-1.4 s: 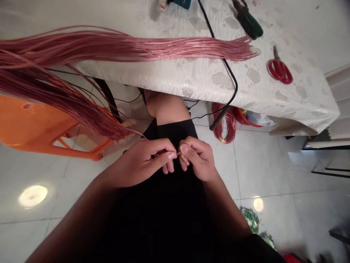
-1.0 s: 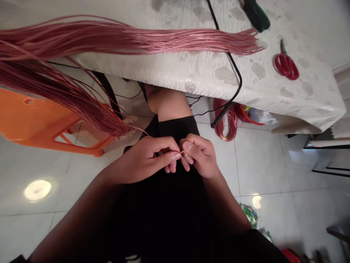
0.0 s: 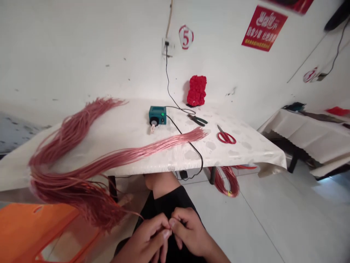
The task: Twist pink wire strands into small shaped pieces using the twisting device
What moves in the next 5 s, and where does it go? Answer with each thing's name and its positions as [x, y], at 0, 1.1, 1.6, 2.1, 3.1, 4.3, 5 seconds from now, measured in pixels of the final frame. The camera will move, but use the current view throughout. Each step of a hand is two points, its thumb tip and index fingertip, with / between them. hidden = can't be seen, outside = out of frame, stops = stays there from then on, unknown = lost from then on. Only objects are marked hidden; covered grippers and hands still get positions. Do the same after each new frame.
single pink wire strand: [140, 216] hidden [128, 233] [133, 215] [138, 214] stops

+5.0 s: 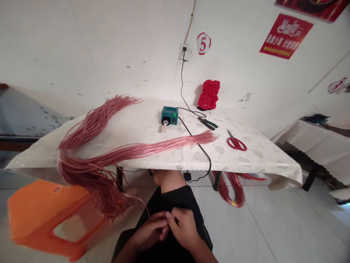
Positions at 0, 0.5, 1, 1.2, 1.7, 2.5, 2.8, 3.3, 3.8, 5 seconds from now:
left hand: [168, 221]/[169, 222] [167, 228]/[170, 225] [166, 228]/[168, 226] [166, 229]/[168, 227] [166, 228]/[168, 226] [169, 226]/[169, 230] [165, 226]/[166, 226] stops
right hand: [168, 213]/[174, 225] [168, 221]/[172, 230] [167, 221]/[173, 230] [167, 221]/[173, 230] [167, 220]/[173, 228] [171, 214]/[176, 231] [164, 215]/[171, 231] [163, 215]/[167, 232] [163, 216]/[169, 231] [164, 215]/[171, 230]

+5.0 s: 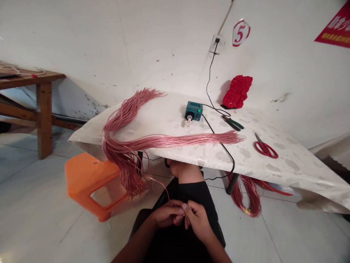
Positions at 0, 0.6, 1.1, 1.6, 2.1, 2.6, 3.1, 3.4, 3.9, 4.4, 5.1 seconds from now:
single pink wire strand: [166, 189] [164, 190] [168, 193] [167, 191] [166, 189] [158, 195] [157, 177] [171, 139] [176, 127] [175, 123] [175, 127]
left hand: [183, 212]/[181, 215] [185, 213]/[183, 216] [185, 212]/[184, 217] [185, 212]/[183, 216] [186, 212]/[183, 217] [190, 208]/[184, 212] [192, 185]/[187, 194] [187, 123]/[183, 130] [183, 108]/[182, 112] [182, 110]/[182, 114] [182, 114]/[181, 117]
right hand: [182, 204]/[187, 218] [183, 207]/[190, 223] [184, 206]/[189, 223] [184, 206]/[189, 222] [185, 204]/[188, 219] [190, 202]/[188, 216] [197, 181]/[199, 202] [206, 124]/[206, 138] [198, 110]/[196, 109] stops

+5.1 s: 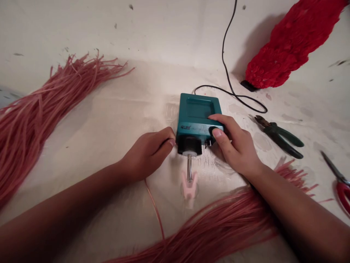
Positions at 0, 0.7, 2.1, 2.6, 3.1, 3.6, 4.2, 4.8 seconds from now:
single pink wire strand: [155, 206] [160, 204] [161, 210] [162, 211] [163, 211] [163, 211] [167, 218] hidden
left hand: [173, 140]/[170, 148] [176, 135]/[174, 142] [176, 139]/[173, 148] stops

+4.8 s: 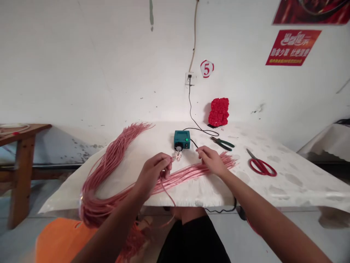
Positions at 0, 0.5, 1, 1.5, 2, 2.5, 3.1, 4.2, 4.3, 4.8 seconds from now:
single pink wire strand: [171, 199] outside outside outside hidden hidden hidden hidden hidden hidden
left hand: [171, 159]/[172, 164] outside outside outside unknown
right hand: [199, 150]/[196, 152] outside outside unknown

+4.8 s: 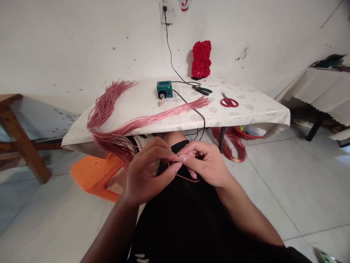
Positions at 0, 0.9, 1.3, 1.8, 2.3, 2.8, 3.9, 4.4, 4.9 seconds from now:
single pink wire strand: [180, 176] [161, 189] [155, 193] [154, 192] [157, 192] [161, 190] [171, 154] [152, 189] [155, 185]
left hand: [178, 164]/[178, 162] [175, 173]/[173, 170] [174, 172]/[171, 175] [173, 167]/[172, 174] [172, 164]/[172, 168] [172, 165]/[174, 170] unknown
right hand: [178, 159]/[179, 160] [176, 170]/[174, 171] [178, 170]/[177, 172] [180, 168]/[180, 170] [181, 155]/[182, 164] [174, 154]/[181, 170] [169, 153]/[177, 164] [170, 165]/[177, 173] [171, 168]/[185, 173]

